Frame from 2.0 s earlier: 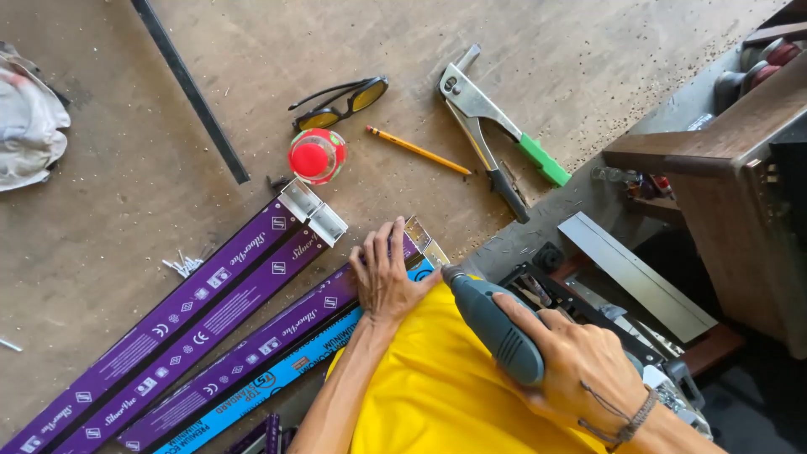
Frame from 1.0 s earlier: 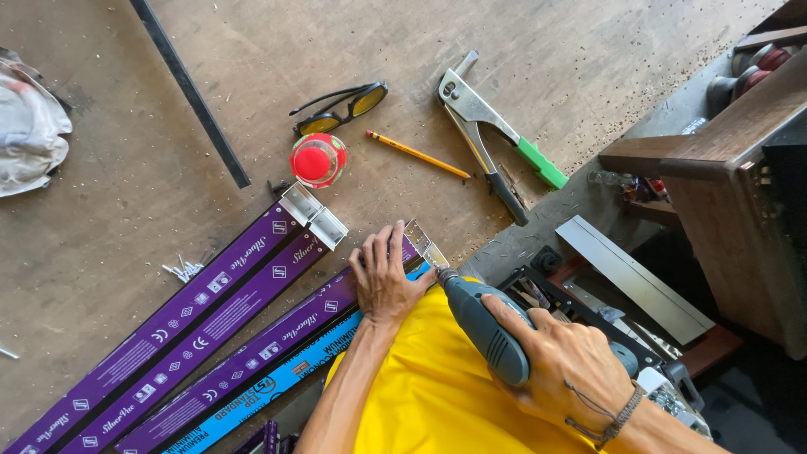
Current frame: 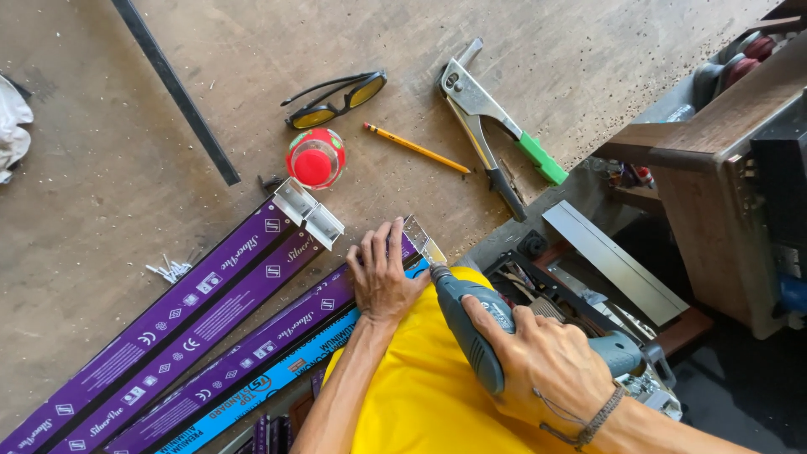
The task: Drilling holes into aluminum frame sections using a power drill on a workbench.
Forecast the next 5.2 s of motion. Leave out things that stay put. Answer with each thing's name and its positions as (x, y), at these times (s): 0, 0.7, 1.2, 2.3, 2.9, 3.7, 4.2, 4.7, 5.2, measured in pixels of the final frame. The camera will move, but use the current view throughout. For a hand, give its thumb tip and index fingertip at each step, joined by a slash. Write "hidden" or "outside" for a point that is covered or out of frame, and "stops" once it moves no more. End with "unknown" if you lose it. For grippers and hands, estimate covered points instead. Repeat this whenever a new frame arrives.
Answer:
gray-blue power drill: (475, 322) (480, 321) (482, 326) (481, 323) (512, 334) (492, 324) (488, 320) (508, 340) (503, 338)
left hand: (443, 264)/(398, 219) (443, 265)/(398, 220) (445, 269)/(399, 220) (447, 271)/(398, 220) (452, 279)/(403, 220) (450, 280)/(402, 220) (448, 274)/(402, 219) stops
right hand: (490, 363)/(466, 292) (506, 370)/(474, 287) (520, 346)/(469, 301) (497, 356)/(465, 295) (519, 373)/(508, 302) (511, 369)/(485, 290) (514, 366)/(476, 295) (525, 391)/(507, 308) (520, 388)/(501, 306)

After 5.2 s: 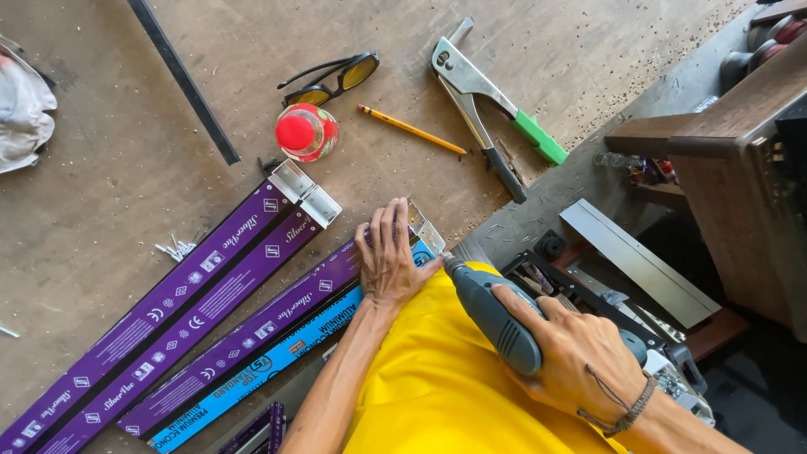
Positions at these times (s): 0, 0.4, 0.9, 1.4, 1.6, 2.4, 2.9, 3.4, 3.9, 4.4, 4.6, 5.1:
gray-blue power drill: (497, 315) (495, 315) (496, 316) (496, 317) (496, 316) (486, 312) (485, 313) (487, 308) (502, 304) (667, 193) (667, 97) outside
pair of short blue and purple aluminum frame sections: (272, 339) (272, 339) (272, 339) (272, 339) (272, 339) (272, 339) (272, 339) (272, 339) (272, 339) (272, 339) (285, 340) outside
left hand: (445, 255)/(404, 202) (444, 255)/(404, 203) (444, 255)/(403, 203) (443, 255)/(402, 203) (444, 254)/(401, 202) (444, 260)/(402, 201) (446, 258)/(401, 201) (443, 260)/(402, 201) (448, 258)/(401, 201) (430, 277)/(378, 218) (380, 306)/(325, 255) unknown
right hand: (515, 367)/(495, 283) (519, 371)/(494, 282) (521, 374)/(494, 283) (522, 378)/(491, 283) (520, 375)/(489, 282) (489, 355)/(468, 269) (494, 357)/(464, 279) (501, 344)/(462, 281) (512, 361)/(489, 292) (636, 268)/(692, 180) (638, 173)/(697, 79) (580, 68)/outside

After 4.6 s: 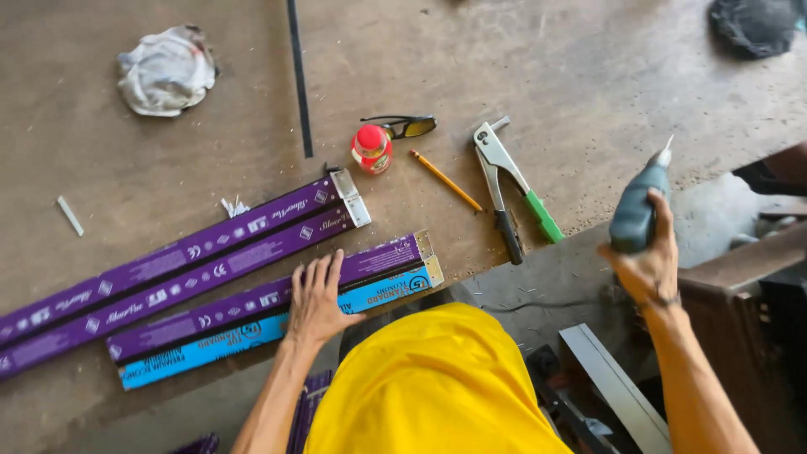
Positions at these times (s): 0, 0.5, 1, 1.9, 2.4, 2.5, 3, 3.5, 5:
gray-blue power drill: (638, 208) (606, 131) (602, 136) (599, 147) (599, 147) (599, 147) (599, 147) (599, 147) (599, 135)
pair of short blue and purple aluminum frame sections: (277, 311) (225, 440) outside (252, 314) (250, 312) (251, 311) (287, 315) (298, 312) (293, 319)
right hand: (604, 250)/(652, 189) (575, 169)/(608, 115) (593, 156)/(638, 111) (401, 296)/(413, 248) (426, 287)/(424, 239) (421, 287)/(420, 239) (445, 274)/(447, 237) (507, 229)/(505, 218) (561, 177)/(611, 118)

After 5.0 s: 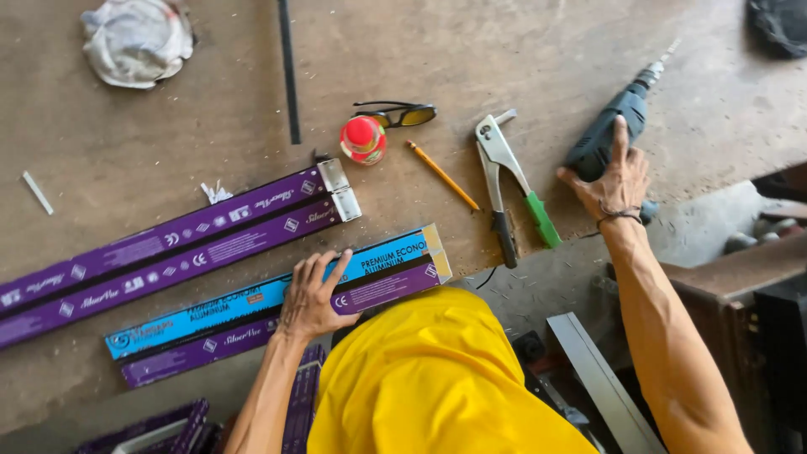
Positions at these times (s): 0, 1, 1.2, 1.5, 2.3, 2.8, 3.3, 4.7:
gray-blue power drill: (608, 135) (498, 341) (468, 327) (452, 316) (447, 311) (436, 302) stops
left hand: (357, 311)/(350, 253) (357, 311)/(337, 248) (407, 273)/(387, 228) (410, 249)/(395, 234) (409, 249)/(396, 233) (406, 257)/(390, 231) stops
right hand: (563, 178)/(624, 118) (484, 380)/(508, 319) (456, 372)/(479, 303) (439, 358)/(460, 289) (440, 349)/(453, 279) (434, 340)/(435, 264) (441, 341)/(433, 257) (442, 345)/(424, 270)

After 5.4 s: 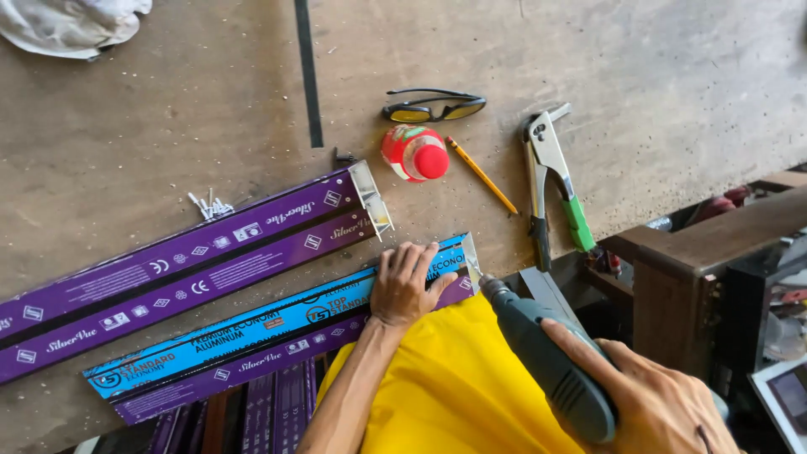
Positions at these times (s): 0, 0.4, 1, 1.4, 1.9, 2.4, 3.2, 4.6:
gray-blue power drill: (550, 359) (534, 358) (526, 360) (524, 358) (521, 360) (511, 354) (518, 359) (516, 359)
left hand: (458, 275)/(435, 245) (464, 283)/(433, 241) (462, 276)/(432, 242) (462, 276)/(433, 243) (462, 276)/(434, 241) (442, 265)/(436, 240) stops
right hand: (559, 443)/(551, 315) (535, 399)/(536, 319) (530, 410)/(532, 324) (534, 416)/(530, 322) (524, 414)/(529, 324) (528, 405)/(509, 315) (529, 412)/(507, 320) (534, 394)/(491, 336)

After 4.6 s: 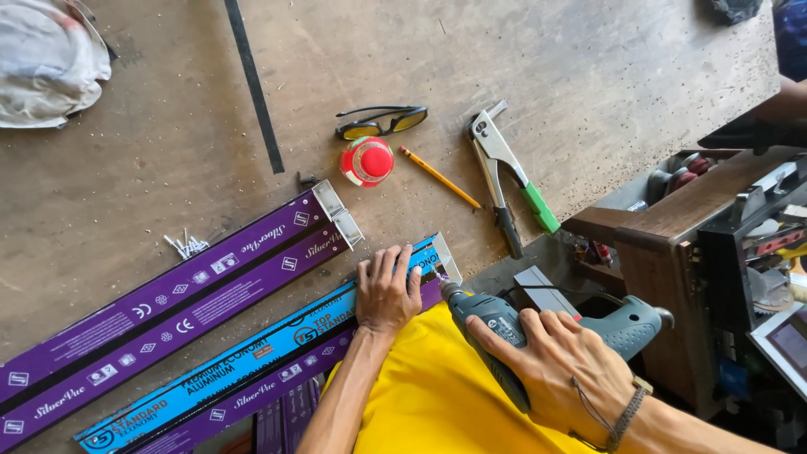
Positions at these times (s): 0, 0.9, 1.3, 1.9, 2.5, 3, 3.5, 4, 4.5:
gray-blue power drill: (496, 338) (534, 359) (517, 352) (511, 355) (508, 353) (502, 347) stops
left hand: (419, 267)/(409, 244) (420, 258)/(406, 249) (452, 288)/(418, 241) (449, 283)/(418, 242) stops
right hand: (519, 368)/(468, 320) (539, 405)/(528, 323) (523, 394)/(512, 318) (525, 403)/(507, 320) (514, 400)/(506, 318) (498, 383)/(493, 307) (526, 384)/(491, 303) stops

